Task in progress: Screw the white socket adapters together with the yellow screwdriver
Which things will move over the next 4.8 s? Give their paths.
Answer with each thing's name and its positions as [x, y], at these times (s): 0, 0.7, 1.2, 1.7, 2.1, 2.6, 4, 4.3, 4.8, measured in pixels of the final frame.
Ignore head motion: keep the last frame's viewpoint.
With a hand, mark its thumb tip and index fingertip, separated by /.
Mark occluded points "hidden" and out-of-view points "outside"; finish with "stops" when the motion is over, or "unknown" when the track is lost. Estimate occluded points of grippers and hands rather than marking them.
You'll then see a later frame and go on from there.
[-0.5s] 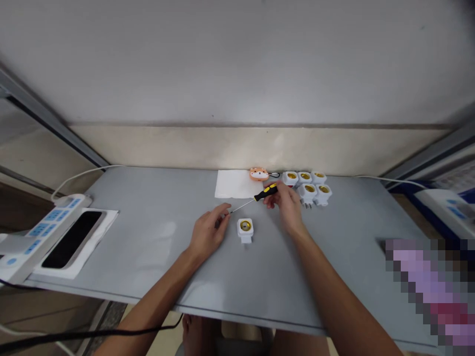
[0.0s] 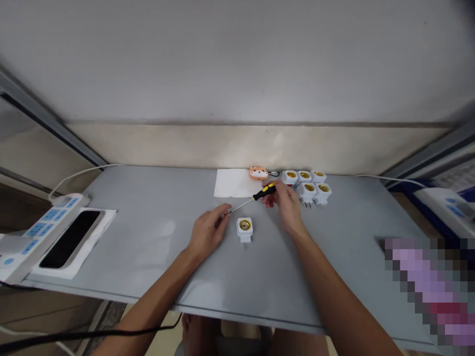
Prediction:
yellow and black screwdriver: [257, 196] [265, 198] [265, 212] [264, 214] [267, 216] [263, 217] [260, 216] [259, 211] [257, 206]
left hand: [227, 215]/[231, 209] [234, 224]/[233, 203] [240, 233]/[244, 209] [240, 233]/[244, 211] [240, 234]/[244, 213] [240, 234]/[245, 214] [241, 234]/[246, 218] [240, 234]/[245, 223] [241, 234]/[245, 224]
right hand: [276, 179]/[263, 187] [288, 176]/[272, 187] [281, 191]/[270, 201] [277, 195]/[266, 206] [283, 195]/[270, 208] [279, 197]/[266, 209] [262, 197]/[267, 210] [246, 199]/[237, 200] [244, 197]/[252, 199]

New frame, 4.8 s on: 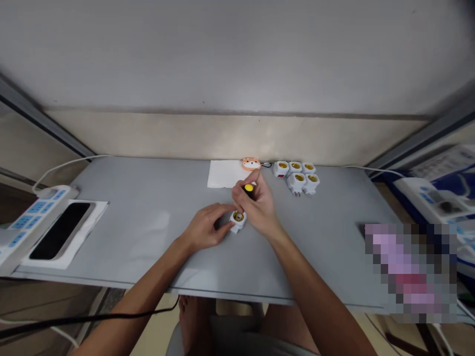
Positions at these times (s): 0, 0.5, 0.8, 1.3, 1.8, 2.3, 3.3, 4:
yellow and black screwdriver: [247, 194] [254, 196] [244, 200] [246, 203] [248, 197] [244, 200] [250, 196] [268, 181]
white socket adapter: [237, 220] [239, 220] [239, 220] [239, 220] [239, 220] [239, 219] [238, 219] [199, 176]
left hand: [233, 222]/[237, 213] [233, 223]/[237, 213] [234, 222]/[237, 212] [235, 223]/[238, 212] [236, 222]/[240, 210] [236, 222]/[238, 208] [235, 222]/[239, 209] [199, 179]/[197, 169]
right hand: [234, 186]/[243, 188] [235, 191]/[249, 193] [248, 181]/[233, 196] [246, 183]/[245, 192] [238, 193]/[250, 190] [247, 183]/[249, 186] [254, 182]/[245, 188] [290, 158]/[279, 162]

